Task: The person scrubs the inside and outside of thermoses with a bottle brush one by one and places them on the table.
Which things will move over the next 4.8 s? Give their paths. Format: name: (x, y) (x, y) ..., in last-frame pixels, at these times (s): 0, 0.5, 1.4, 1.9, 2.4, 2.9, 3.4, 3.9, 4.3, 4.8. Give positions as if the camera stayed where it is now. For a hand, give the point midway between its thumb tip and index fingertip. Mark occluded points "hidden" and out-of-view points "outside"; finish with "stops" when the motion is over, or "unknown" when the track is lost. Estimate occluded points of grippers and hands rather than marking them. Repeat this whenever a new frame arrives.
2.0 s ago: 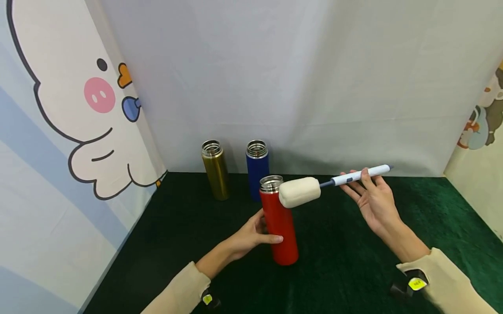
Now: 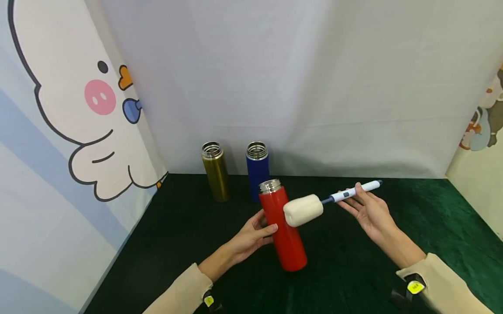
red thermos: (283, 226) (279, 229) (271, 229) (279, 230) (277, 233) (277, 224) (278, 224) (278, 229) stops
sponge bottle brush: (332, 199) (328, 188) (331, 235) (328, 204) (322, 199) (332, 231) (328, 213) (322, 189) (320, 214) (330, 236)
right hand: (346, 183) (342, 177) (336, 203) (339, 187) (334, 185) (334, 198) (337, 188) (335, 176) (329, 191) (331, 203)

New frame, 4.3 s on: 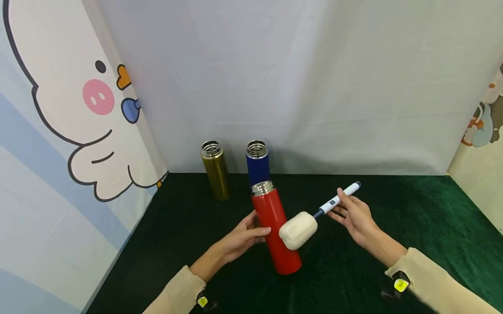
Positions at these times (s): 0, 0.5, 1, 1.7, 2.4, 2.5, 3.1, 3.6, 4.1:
sponge bottle brush: (321, 212) (331, 234) (324, 193) (320, 200) (332, 236) (332, 228) (321, 184) (323, 210) (332, 226)
right hand: (330, 189) (332, 202) (335, 179) (333, 184) (346, 205) (345, 200) (335, 175) (332, 185) (340, 195)

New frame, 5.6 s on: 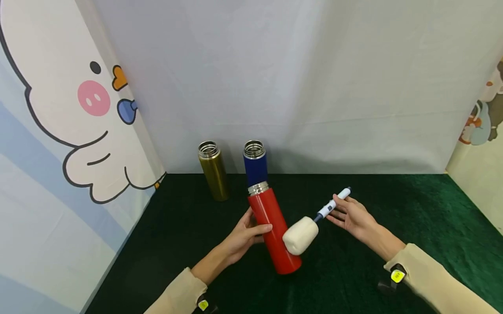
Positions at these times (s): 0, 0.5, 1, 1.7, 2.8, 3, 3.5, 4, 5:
red thermos: (274, 229) (277, 227) (278, 231) (274, 228) (273, 233) (274, 233) (275, 225) (276, 227) (272, 218)
sponge bottle brush: (318, 217) (328, 230) (317, 184) (320, 219) (310, 180) (309, 188) (325, 228) (318, 207) (323, 216)
right hand: (326, 192) (335, 197) (329, 169) (326, 195) (323, 168) (322, 174) (329, 194) (324, 179) (326, 191)

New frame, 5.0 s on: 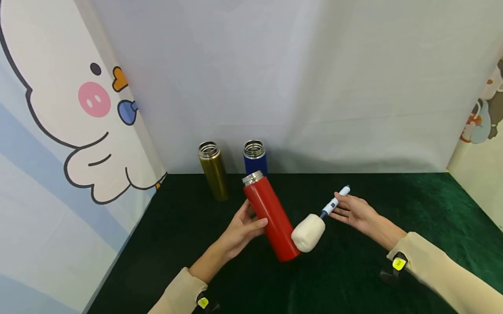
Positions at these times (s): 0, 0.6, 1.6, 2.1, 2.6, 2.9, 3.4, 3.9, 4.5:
red thermos: (272, 217) (269, 209) (267, 214) (269, 213) (265, 213) (270, 206) (289, 185) (292, 174) hidden
sponge bottle brush: (323, 215) (331, 219) (332, 224) (327, 234) (337, 234) (345, 236) (353, 240) (354, 235) hidden
left hand: (258, 203) (252, 196) (250, 201) (253, 201) (252, 202) (259, 195) (280, 177) (285, 167) unknown
right hand: (326, 190) (340, 190) (342, 195) (335, 204) (340, 202) (345, 201) (350, 200) (345, 196) unknown

